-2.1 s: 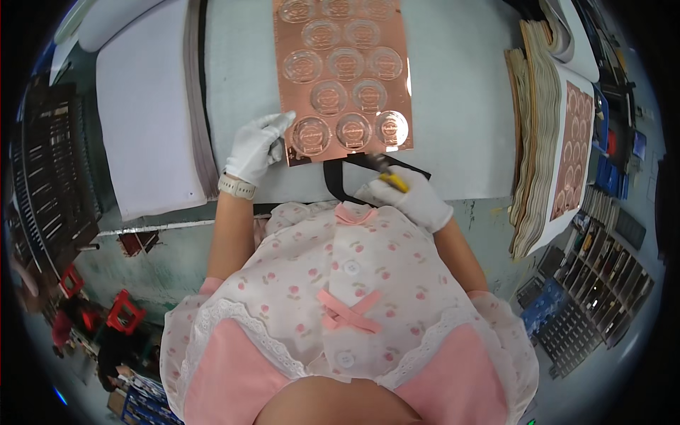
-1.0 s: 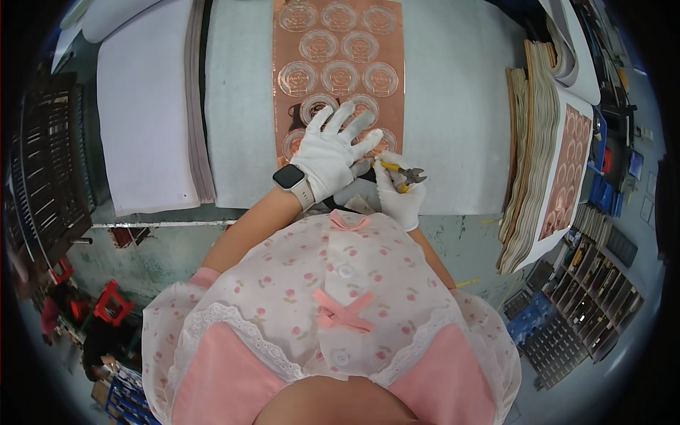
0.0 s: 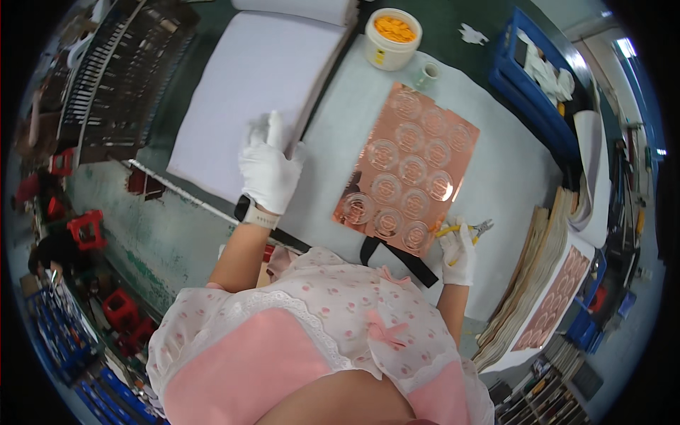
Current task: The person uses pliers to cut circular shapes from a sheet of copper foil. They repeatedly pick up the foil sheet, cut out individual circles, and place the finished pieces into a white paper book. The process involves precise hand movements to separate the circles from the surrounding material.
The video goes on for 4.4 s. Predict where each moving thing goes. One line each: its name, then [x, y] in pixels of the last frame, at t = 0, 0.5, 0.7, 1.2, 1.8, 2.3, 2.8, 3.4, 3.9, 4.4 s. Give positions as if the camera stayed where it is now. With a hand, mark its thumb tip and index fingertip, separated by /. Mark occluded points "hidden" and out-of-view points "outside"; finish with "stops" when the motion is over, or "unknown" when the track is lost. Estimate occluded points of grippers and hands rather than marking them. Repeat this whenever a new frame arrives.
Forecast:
yellow-handled pliers: [473, 231] [472, 221] [468, 216] [464, 215] [466, 218] [465, 220] [462, 210] [460, 209] [463, 209] [466, 209]
embossed copper foil sheet: [411, 170] [411, 170] [411, 170] [411, 170] [411, 170] [411, 170] [400, 168] [335, 137] [193, 18] [220, 79]
white paper page: [255, 101] [240, 100] [231, 69] outside outside outside outside stops
left hand: [298, 142]/[276, 117] [243, 155]/[235, 152] [165, 133]/[176, 112] outside outside outside [371, 142]/[357, 130] [291, 129]/[300, 107] [188, 57]/[183, 48] [216, 89]/[210, 74]
right hand: [465, 226]/[458, 219] [462, 220]/[460, 211] [457, 216]/[457, 207] [452, 214]/[457, 207] [452, 218]/[454, 213] [452, 218]/[451, 213] [450, 209]/[446, 202] [452, 208]/[445, 200] [455, 207]/[448, 198] [455, 208]/[451, 198]

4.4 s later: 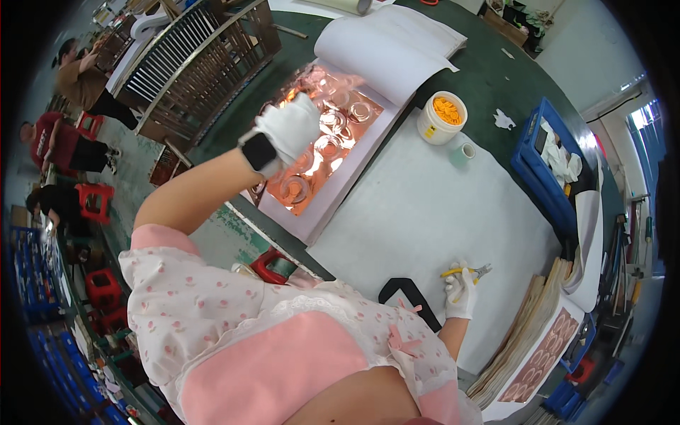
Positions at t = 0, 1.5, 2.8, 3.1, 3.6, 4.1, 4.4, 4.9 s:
yellow-handled pliers: [474, 272] [473, 275] [472, 277] [485, 308] [513, 405] [495, 409] [514, 399] [562, 417]
embossed copper foil sheet: [303, 112] [302, 138] [300, 130] [300, 130] [300, 130] hidden hidden hidden
embossed copper foil sheet: [543, 357] [543, 357] [543, 357] [543, 357] [543, 357] [544, 355] [551, 349] [572, 363]
white paper page: [385, 49] [385, 49] [383, 46] [412, 52] [339, 113] [314, 138] stops
left hand: [299, 120]/[296, 104] [286, 102]/[270, 102] [421, 79]/[420, 47] [379, 62]/[390, 30] [292, 82]/[299, 59] [258, 100]/[254, 67] [304, 150]/[321, 128] [329, 181]/[316, 156]
right hand: [466, 270]/[462, 262] [465, 272]/[462, 267] [465, 277]/[460, 270] [485, 307]/[481, 301] [508, 396]/[505, 399] [509, 403]/[505, 405] [524, 391]/[521, 395] [574, 413]/[584, 409]

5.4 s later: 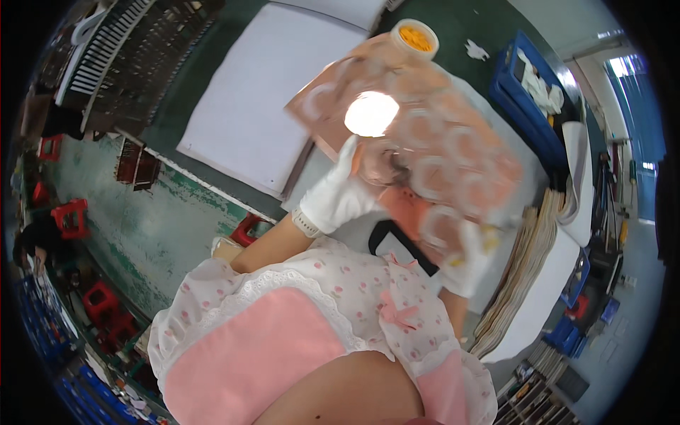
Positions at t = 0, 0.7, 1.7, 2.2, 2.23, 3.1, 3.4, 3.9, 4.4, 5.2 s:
yellow-handled pliers: [480, 242] [454, 217] [468, 218] [475, 241] [475, 242] [477, 249] [478, 250] [474, 252] [474, 254] [468, 256]
embossed copper foil sheet: [409, 149] [375, 159] [392, 159] [405, 171] [406, 171] [411, 175] stops
left hand: [353, 140]/[398, 145] [336, 157]/[351, 155] [358, 196]/[348, 214] [449, 197]/[456, 188] [452, 197]/[457, 188] [458, 200]/[461, 201] [462, 205]/[465, 204] [455, 201]/[462, 206] [460, 208]/[466, 211] [458, 202]/[466, 205]
right hand: [467, 231]/[477, 222] [437, 225]/[442, 231] [457, 220]/[464, 232] [466, 242]/[476, 243] [467, 242]/[476, 244] [461, 254]/[471, 250] [466, 255]/[475, 253] [455, 265]/[461, 255] [452, 263]/[456, 260] [448, 263]/[458, 253]

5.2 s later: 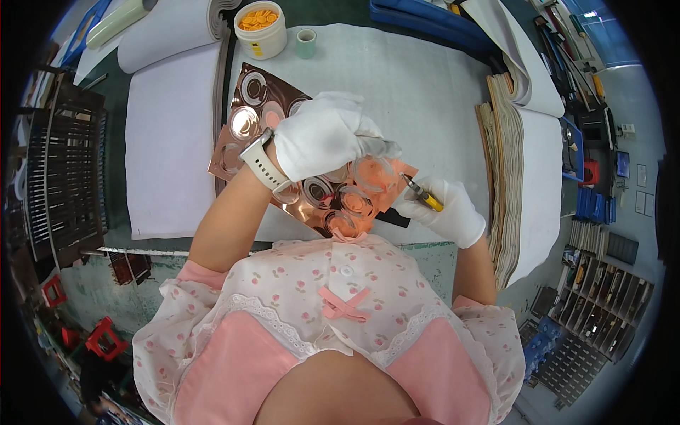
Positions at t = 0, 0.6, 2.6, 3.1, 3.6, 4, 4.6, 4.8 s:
yellow-handled pliers: [421, 193] [442, 177] [323, 83] [371, 62] [545, 178] [539, 198] [328, 153] [323, 156]
embossed copper foil sheet: [307, 154] [319, 152] [356, 150] [350, 149] [415, 101] [368, 119] [351, 123] [347, 126]
left hand: [369, 148]/[382, 145] [369, 106]/[372, 81] [332, 136]/[322, 110] [322, 115]/[300, 96] [394, 52]/[419, 32] [304, 142]/[316, 126] [300, 140]/[295, 115] [301, 142]/[296, 114]
right hand: [401, 211]/[410, 195] [423, 182]/[428, 189] [312, 88]/[312, 79] [348, 65]/[353, 61] [538, 161]/[543, 156] [533, 176]/[534, 172] [310, 161]/[307, 150] [305, 165]/[301, 153]

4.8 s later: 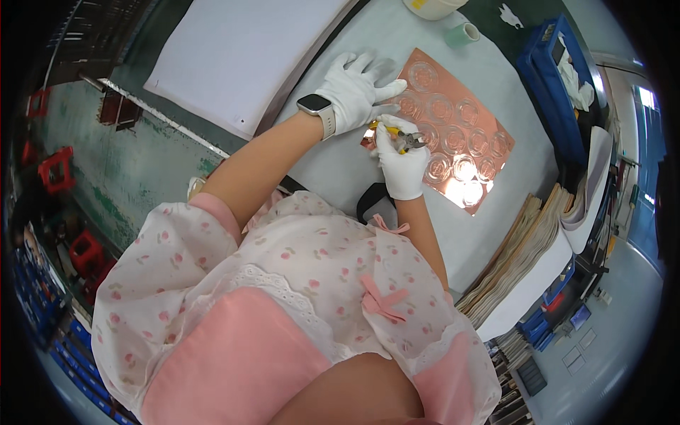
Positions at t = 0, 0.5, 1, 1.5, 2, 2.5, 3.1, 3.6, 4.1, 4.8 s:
yellow-handled pliers: [403, 139] [402, 149] [404, 154] [485, 124] [446, 65] [438, 66] [438, 66] [438, 65] [436, 69] [464, 65]
left hand: [389, 109]/[405, 83] [395, 109]/[404, 84] [393, 104]/[397, 72] [417, 83]/[403, 55] [423, 71]/[414, 66] [422, 70]/[415, 65] [423, 71]/[415, 66] [423, 71]/[416, 66] [423, 71]/[416, 68] [438, 79]/[423, 54]
right hand: [380, 133]/[384, 120] [379, 140]/[383, 130] [379, 151]/[380, 140] [469, 108]/[465, 107] [457, 75]/[454, 71] [462, 73]/[453, 70] [461, 70]/[455, 69] [462, 68]/[458, 68] [454, 74]/[453, 74] [481, 75]/[478, 75]

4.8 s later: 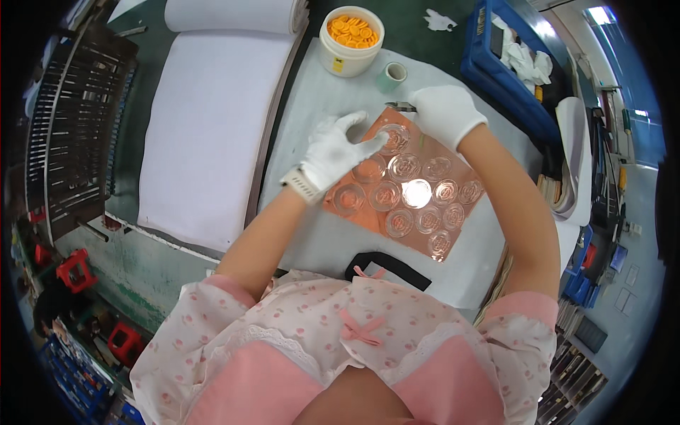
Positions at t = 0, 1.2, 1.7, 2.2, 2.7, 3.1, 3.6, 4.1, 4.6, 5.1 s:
yellow-handled pliers: [405, 107] [452, 212] [449, 209] [480, 216] [485, 211] [387, 266] [359, 274] [363, 269] stops
embossed copper foil sheet: [404, 184] [377, 180] [378, 184] [377, 183] [371, 182] [367, 185] stops
left hand: [381, 142]/[362, 115] [381, 154]/[376, 121] [376, 157]/[379, 131] [376, 156]/[380, 132] [376, 149]/[377, 132] [290, 200]/[289, 189] [321, 234]/[323, 236] [332, 232]/[326, 240] stops
right hand: [424, 112]/[422, 111] [439, 213]/[443, 222] [436, 214]/[438, 225] [466, 212]/[466, 207] [465, 205]/[461, 210] [371, 272]/[372, 277] [348, 294]/[375, 281] [351, 286]/[377, 280] [352, 278]/[374, 274] [346, 280]/[374, 277]

